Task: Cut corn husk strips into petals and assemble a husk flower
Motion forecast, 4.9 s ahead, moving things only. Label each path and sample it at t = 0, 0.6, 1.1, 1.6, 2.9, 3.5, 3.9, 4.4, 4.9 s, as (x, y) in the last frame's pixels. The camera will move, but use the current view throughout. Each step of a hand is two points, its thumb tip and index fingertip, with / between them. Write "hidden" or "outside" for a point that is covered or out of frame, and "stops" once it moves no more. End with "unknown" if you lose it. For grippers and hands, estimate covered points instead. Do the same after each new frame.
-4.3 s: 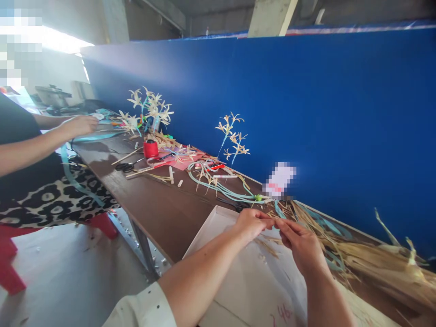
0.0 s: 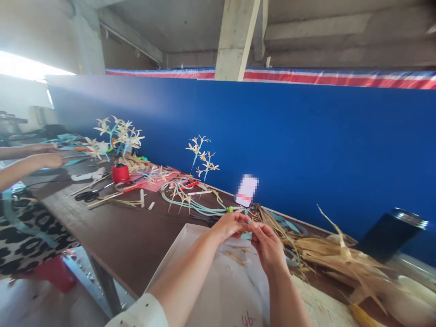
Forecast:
thin flower stem with husk tip: (250, 224) (244, 226) (239, 236) (238, 243) (246, 224) (247, 225) (244, 222) (239, 230) (237, 238)
left hand: (255, 226)/(251, 221) (250, 229)/(247, 223) (244, 241)/(246, 228) (242, 247)/(245, 233) (248, 229)/(245, 219) (249, 228)/(245, 221) (247, 225)/(245, 220) (242, 233)/(240, 224) (242, 242)/(242, 229)
right hand: (254, 224)/(253, 227) (247, 227)/(247, 231) (243, 239)/(248, 245) (240, 245)/(246, 252) (258, 224)/(256, 223) (261, 221)/(258, 224) (251, 223)/(248, 223) (242, 232)/(246, 239) (240, 242)/(246, 248)

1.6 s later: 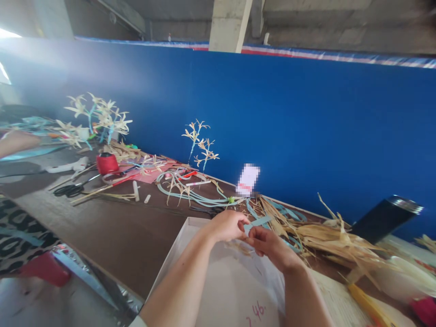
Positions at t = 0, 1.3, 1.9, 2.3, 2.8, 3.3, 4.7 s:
thin flower stem with husk tip: (245, 235) (253, 217) (254, 217) (251, 214) (245, 222) (244, 230) (249, 213)
left hand: (249, 240)/(251, 225) (258, 222)/(252, 211) (258, 221)/(252, 213) (255, 217)/(251, 212) (249, 225)/(245, 216) (249, 234)/(248, 221) (252, 215)/(247, 209)
right hand: (248, 238)/(254, 244) (267, 216)/(263, 215) (268, 213)/(263, 215) (259, 216)/(254, 215) (249, 225)/(253, 231) (248, 235)/(253, 240) (270, 214)/(270, 210)

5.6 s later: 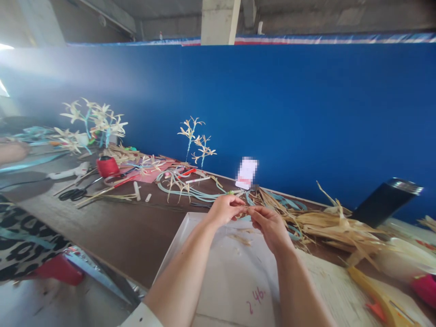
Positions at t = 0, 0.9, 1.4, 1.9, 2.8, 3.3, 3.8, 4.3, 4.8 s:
left hand: (248, 209)/(246, 205) (253, 211)/(248, 208) (254, 210)/(249, 208) (250, 208)/(250, 210) (251, 208)/(251, 211) (252, 210)/(255, 211) (253, 210)/(254, 212) (254, 209)/(255, 213) (261, 208)/(253, 201)

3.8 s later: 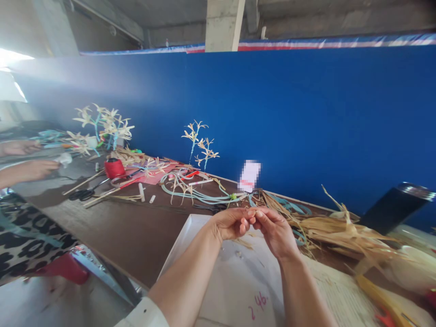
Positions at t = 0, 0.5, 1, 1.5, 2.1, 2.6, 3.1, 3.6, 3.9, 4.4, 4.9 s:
thin flower stem with husk tip: (254, 211) (255, 210) (255, 209) (258, 209) (250, 207) (248, 206) (239, 198) (251, 206) (251, 206) (251, 210) (249, 215)
left hand: (255, 213)/(256, 215) (257, 212)/(257, 216) (263, 211)/(255, 204) (259, 208)/(258, 206) (251, 205)/(251, 211) (245, 200)/(248, 205) (239, 202)/(239, 204) (254, 204)/(251, 208) (254, 205)/(251, 208) (254, 209)/(251, 212) (249, 216)/(247, 215)
right hand: (257, 213)/(251, 210) (257, 211)/(254, 211) (259, 210)/(256, 211) (260, 209)/(256, 206) (252, 210)/(250, 209) (266, 206)/(264, 208) (261, 207)/(261, 208) (255, 210)/(253, 205) (255, 211)/(252, 206) (256, 210)/(253, 212) (252, 215)/(255, 222)

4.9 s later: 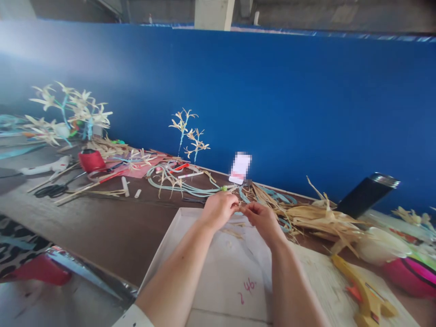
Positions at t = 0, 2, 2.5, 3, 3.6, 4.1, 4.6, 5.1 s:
thin flower stem with husk tip: (240, 206) (231, 195) (233, 195) (230, 187) (236, 188) (241, 197) stops
long narrow corn husk strip: hidden hidden (283, 176) (231, 175) (242, 177) (253, 180) (250, 175) (253, 178)
left hand: (239, 207)/(237, 207) (230, 197)/(234, 199) (234, 199)/(237, 203) (230, 186)/(233, 188) (236, 190)/(238, 193) (245, 201)/(245, 200) (239, 195)/(239, 198) (239, 198)/(240, 199)
right hand: (243, 207)/(245, 213) (287, 197)/(290, 195) (283, 194)/(285, 189) (230, 193)/(231, 191) (247, 196)/(243, 191) (246, 196)/(245, 194) (242, 198)/(240, 194) (243, 198)/(242, 197)

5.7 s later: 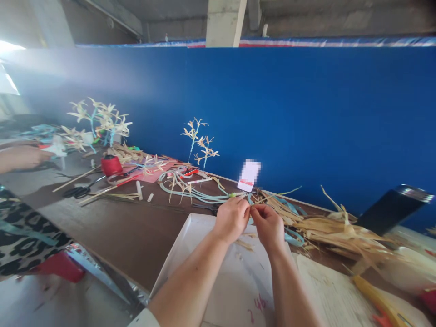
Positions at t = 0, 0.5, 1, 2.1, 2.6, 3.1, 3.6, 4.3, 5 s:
thin flower stem with husk tip: (249, 206) (249, 204) (250, 205) (248, 207) (249, 210) (235, 199) (241, 196) (245, 201) (246, 205)
long narrow corn husk strip: (276, 194) (281, 199) (265, 184) (261, 185) (263, 189) (238, 189) (244, 176) (254, 180) (262, 184)
left hand: (248, 208)/(249, 211) (249, 206)/(250, 207) (251, 206)/(252, 207) (247, 208)/(247, 214) (247, 210)/(249, 215) (234, 201)/(237, 205) (241, 198)/(242, 199) (246, 201)/(247, 202) (248, 204)/(248, 206)
right hand: (252, 207)/(251, 210) (252, 205)/(252, 207) (254, 205)/(252, 209) (250, 209)/(250, 212) (252, 211)/(252, 217) (290, 218)/(289, 222) (262, 206)/(265, 213) (249, 210)/(245, 212) (247, 210)/(245, 213)

